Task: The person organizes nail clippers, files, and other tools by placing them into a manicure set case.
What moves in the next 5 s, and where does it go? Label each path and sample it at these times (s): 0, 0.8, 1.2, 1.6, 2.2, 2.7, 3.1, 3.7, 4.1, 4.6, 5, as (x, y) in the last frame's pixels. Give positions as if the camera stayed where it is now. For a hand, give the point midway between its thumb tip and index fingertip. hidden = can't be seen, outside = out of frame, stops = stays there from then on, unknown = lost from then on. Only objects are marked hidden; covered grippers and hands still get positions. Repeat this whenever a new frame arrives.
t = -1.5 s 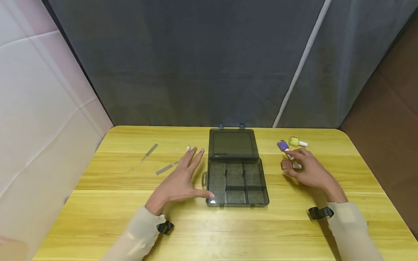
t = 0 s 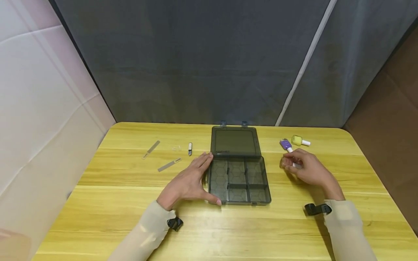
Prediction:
dusty pink nail polish bottle: (288, 164) (278, 162) (270, 162) (262, 164) (248, 166) (233, 168) (222, 175) (217, 187) stops
right hand: (275, 160) (264, 159) (257, 161) (248, 162) (233, 165) (218, 168) (209, 175) (223, 162) (237, 150) (251, 143) (263, 140)

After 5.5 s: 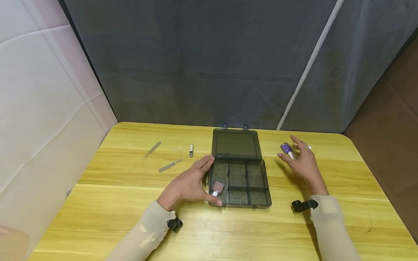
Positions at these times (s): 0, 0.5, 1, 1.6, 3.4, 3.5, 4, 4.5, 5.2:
purple nail polish bottle: (287, 150) (288, 151) (287, 151) (285, 151) (266, 147) (264, 147) (250, 152) (241, 156) (228, 165)
right hand: (275, 144) (281, 150) (281, 153) (281, 152) (261, 149) (259, 149) (246, 154) (237, 159) (224, 165)

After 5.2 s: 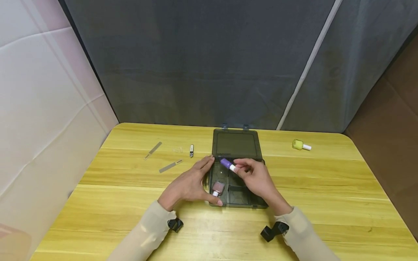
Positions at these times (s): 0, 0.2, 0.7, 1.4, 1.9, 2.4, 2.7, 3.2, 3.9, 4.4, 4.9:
purple nail polish bottle: (228, 165) (222, 176) stops
right hand: (225, 165) (220, 166) (224, 162) (235, 154) (243, 150) (256, 147) (264, 144) (274, 140) (282, 137) (286, 142) (287, 142)

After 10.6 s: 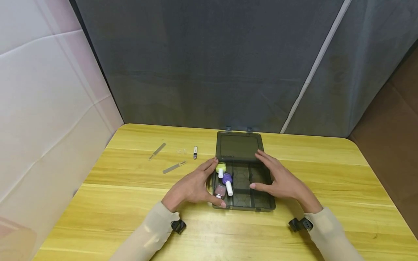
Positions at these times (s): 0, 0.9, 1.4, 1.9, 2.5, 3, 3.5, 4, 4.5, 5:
right hand: (243, 169) (252, 180) stops

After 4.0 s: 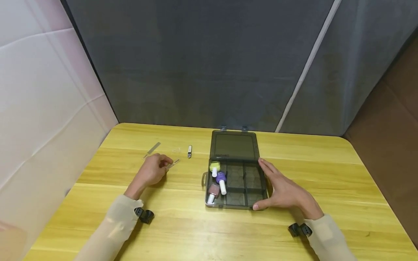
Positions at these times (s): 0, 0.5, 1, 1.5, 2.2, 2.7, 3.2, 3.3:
metal nail file: (170, 166) (171, 166) (172, 166) (175, 166) (181, 165) (191, 163) (199, 161) hidden
left hand: (161, 165) (163, 165) (164, 165) (168, 164) (173, 164) (183, 164) (190, 163) unknown

